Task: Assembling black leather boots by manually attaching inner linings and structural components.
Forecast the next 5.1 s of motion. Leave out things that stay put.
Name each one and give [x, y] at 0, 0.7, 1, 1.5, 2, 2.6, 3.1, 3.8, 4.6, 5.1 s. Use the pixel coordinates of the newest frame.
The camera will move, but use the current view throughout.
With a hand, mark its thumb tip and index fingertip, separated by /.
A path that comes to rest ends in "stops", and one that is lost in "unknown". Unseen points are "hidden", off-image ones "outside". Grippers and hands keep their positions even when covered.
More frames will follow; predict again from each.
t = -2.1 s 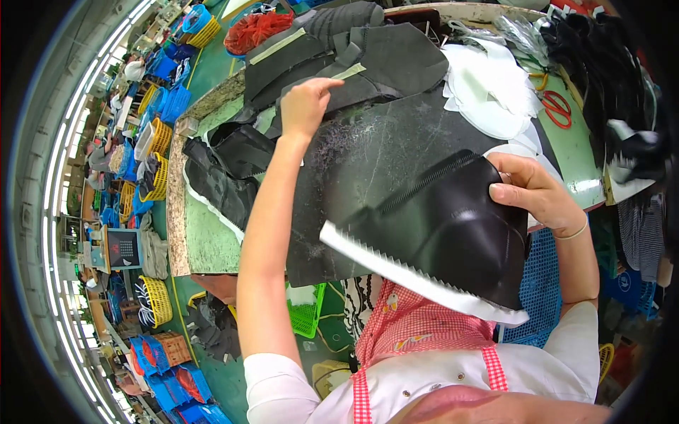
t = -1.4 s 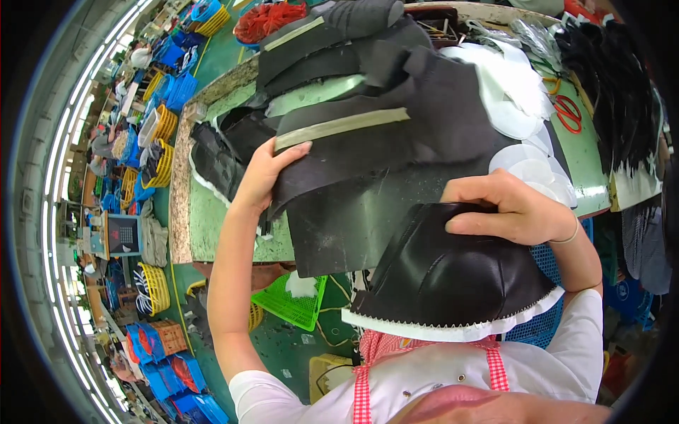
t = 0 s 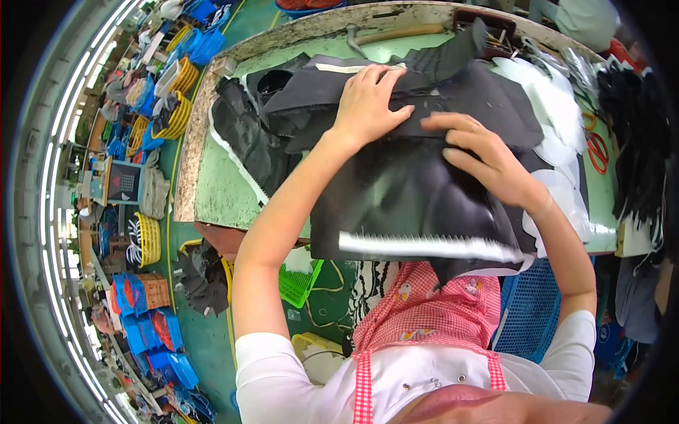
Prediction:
black leather boot upper with white trim and buckle: [435, 201] [464, 242] [451, 343] [442, 339] [413, 357] [434, 340] [432, 316] [411, 306] [436, 333] [410, 334]
dark fur boot lining with tape strip: [387, 76] [453, 200] [444, 224] [416, 221] [413, 221] [440, 290] [507, 293] [491, 267] [522, 260] [496, 284]
left hand: [416, 106]/[403, 74] [364, 82]/[391, 60] [386, 223]/[409, 204] [406, 244]/[414, 232] [347, 193]/[347, 183] [364, 223]/[371, 197] [375, 255]/[393, 228] [360, 245]/[358, 235] [398, 309]/[403, 286] [369, 303]/[382, 285]
right hand: [448, 159]/[445, 150] [438, 176]/[436, 166] [462, 311]/[457, 296] [450, 304]/[446, 291] [401, 325]/[403, 314] [434, 283]/[448, 259] [439, 261]/[455, 243] [457, 259]/[478, 244] [462, 300]/[491, 282] [488, 297]/[515, 272]

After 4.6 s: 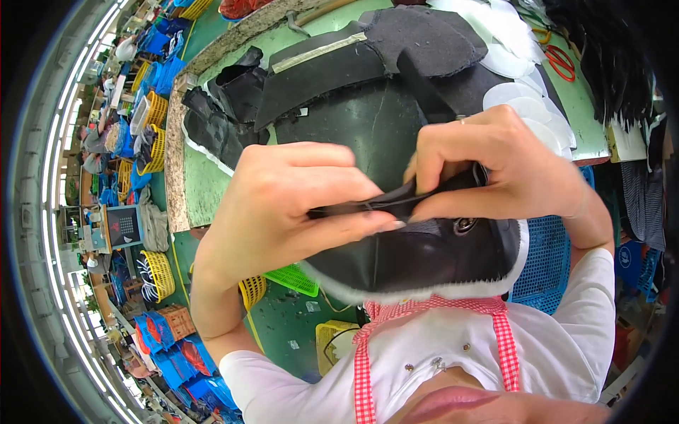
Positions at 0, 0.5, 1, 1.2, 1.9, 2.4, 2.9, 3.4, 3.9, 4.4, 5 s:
black leather boot upper with white trim and buckle: [414, 249] [384, 254] [378, 269] [386, 266] [421, 246] [442, 212] [440, 214] [408, 242] [396, 225] [393, 100] [399, 174]
dark fur boot lining with tape strip: [426, 95] [403, 131] [445, 160] [449, 162] [445, 160] [439, 131] [440, 133] [430, 154] [423, 156] [378, 56] [401, 130]
left hand: [368, 234]/[363, 204] [334, 232]/[339, 207] [385, 243]/[386, 212] [382, 245]/[393, 210] [394, 223]/[396, 199] [440, 192]/[413, 168] [424, 184]/[404, 173] [379, 171]/[373, 164] [383, 167]/[373, 154] [296, 126]/[297, 118] [338, 156]/[313, 146]
right hand: [429, 204]/[455, 178] [461, 199]/[482, 165] [477, 200]/[494, 172] [472, 195]/[498, 170] [486, 179]/[504, 158] [462, 157]/[489, 149] [466, 155]/[491, 135] [465, 160]/[460, 146] [444, 183]/[444, 163] [497, 97]/[475, 81] [364, 126]/[349, 99]

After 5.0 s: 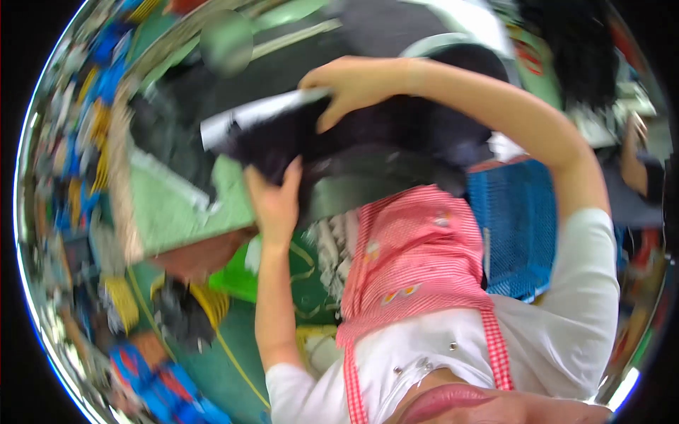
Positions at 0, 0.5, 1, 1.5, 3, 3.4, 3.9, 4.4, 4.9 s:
black leather boot upper with white trim and buckle: [366, 175] [333, 175] [287, 177] [354, 176] [356, 190] [369, 191] hidden hidden hidden
dark fur boot lining with tape strip: [366, 127] [343, 111] [338, 114] [344, 113] [331, 133] [342, 131] [341, 127] [344, 121] [346, 121]
left hand: [297, 161]/[267, 151] [234, 159]/[192, 147] [350, 187]/[374, 167] [330, 160]/[346, 148] [329, 179]/[333, 163] [352, 195]/[368, 162] [365, 192]/[366, 180] [366, 189]/[373, 178] [368, 190]/[373, 182]
right hand: [325, 124]/[307, 96] [393, 44]/[394, 14] [431, 97]/[433, 76] [409, 131]/[396, 95] [384, 149]/[392, 137] [419, 113]/[422, 119] [414, 99]/[414, 94] [412, 93]/[400, 85] [409, 86]/[418, 83]

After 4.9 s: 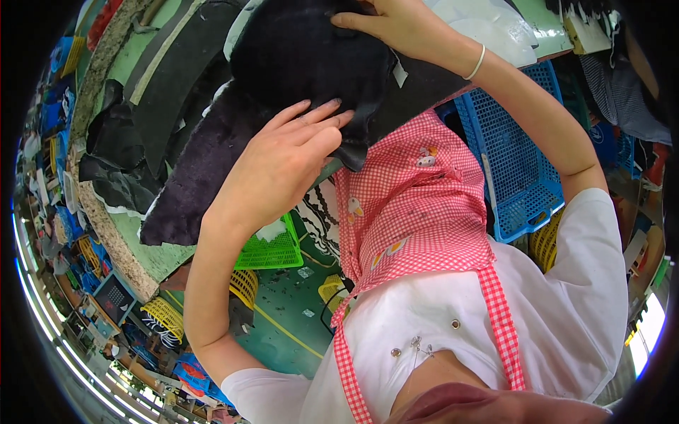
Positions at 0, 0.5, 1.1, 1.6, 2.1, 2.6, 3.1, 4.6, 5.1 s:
black leather boot upper with white trim and buckle: hidden hidden hidden [294, 174] [337, 182] [343, 165] [128, 118] [243, 118] [227, 34]
dark fur boot lining with tape strip: [271, 90] [266, 89] [273, 96] [272, 111] [282, 149] [273, 126] [75, 256] hidden hidden
left hand: [323, 160]/[325, 151] [334, 163]/[343, 151] [337, 169]/[339, 158] [246, 114]/[220, 107] [260, 163]/[235, 124] [301, 182]/[294, 137] [117, 235]/[122, 175] [198, 208]/[180, 197] [180, 134]/[125, 126]
right hand: [341, 17]/[355, 9] [333, 110]/[322, 89] [378, 115]/[351, 58] [348, 99]/[300, 97] [325, 114]/[278, 116] [303, 38]/[271, 15] [184, 123]/[159, 85] [266, 6]/outside [208, 100]/[198, 28]

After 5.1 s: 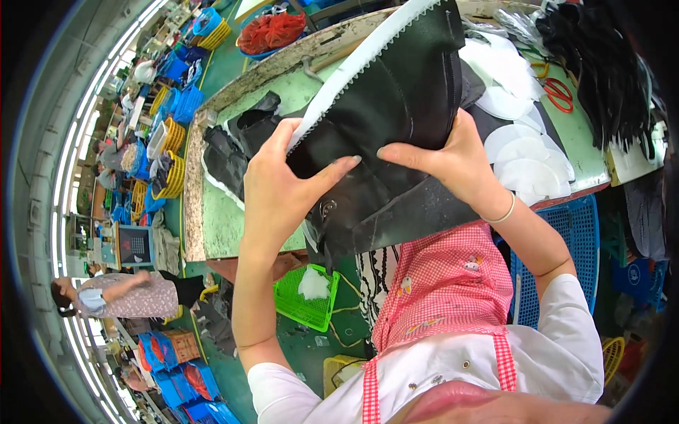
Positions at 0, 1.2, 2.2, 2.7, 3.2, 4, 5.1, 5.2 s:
black leather boot upper with white trim and buckle: [382, 122] [355, 186] [621, 130] [568, 117] stops
black leather boot upper with white trim and zipper: [231, 148] [231, 148] [231, 148] [231, 148] [231, 148] [248, 174] [331, 186] [348, 191]
white notched half-round heel stiffener: hidden hidden hidden hidden [527, 179] [503, 162] [503, 101] [489, 102]
left hand: [354, 162]/[317, 135] [339, 235]/[323, 164] [396, 14]/[399, 5] [502, 199]/[520, 165] [506, 201]/[521, 155] [259, 174]/[246, 166] [385, 223]/[377, 181] [401, 244]/[397, 200]
right hand: [386, 155]/[390, 118] [357, 157]/[334, 163] [623, 124]/[614, 116] [571, 198]/[570, 211] [544, 190]/[553, 174] [535, 158]/[532, 157] [536, 117]/[522, 110] [525, 120]/[511, 115]

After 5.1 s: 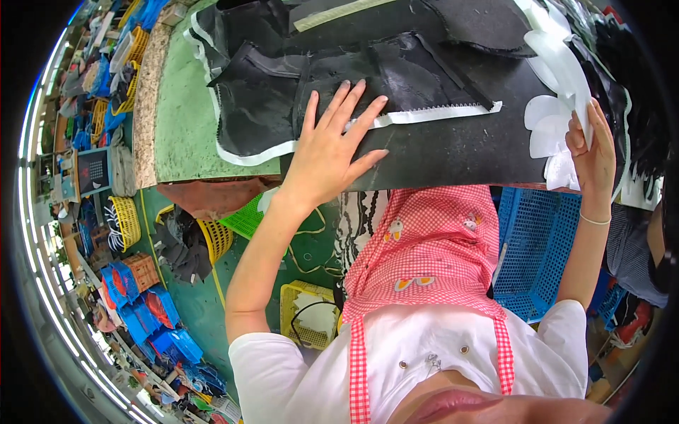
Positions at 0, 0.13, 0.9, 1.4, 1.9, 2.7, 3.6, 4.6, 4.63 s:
black leather boot upper with white trim and zipper: [334, 95] [354, 106] [356, 121] [356, 121] [351, 116] [408, 68] stops
white notched half-round heel stiffener: [562, 72] [547, 65] [423, 129] [424, 109] [419, 135] [450, 53] hidden [476, 53] [476, 53]
white crescent toe stiffener: hidden hidden hidden hidden hidden [546, 47] [492, 40] [528, 55] [526, 54]
left hand: [390, 156]/[393, 101] [403, 184]/[413, 131] [373, 131]/[364, 140] [403, 131]/[418, 85] [364, 163]/[398, 141] [484, 98]/[501, 66] [478, 16]/[490, 40] [536, 80]/[534, 80] [533, 81]/[532, 80]
right hand: [592, 108]/[577, 92] [581, 104]/[565, 90] [449, 115]/[463, 123] [432, 129]/[430, 102] [464, 158]/[453, 139] [557, 62]/[559, 52] [514, 94]/[521, 71] [532, 99]/[529, 97] [531, 97]/[528, 96]

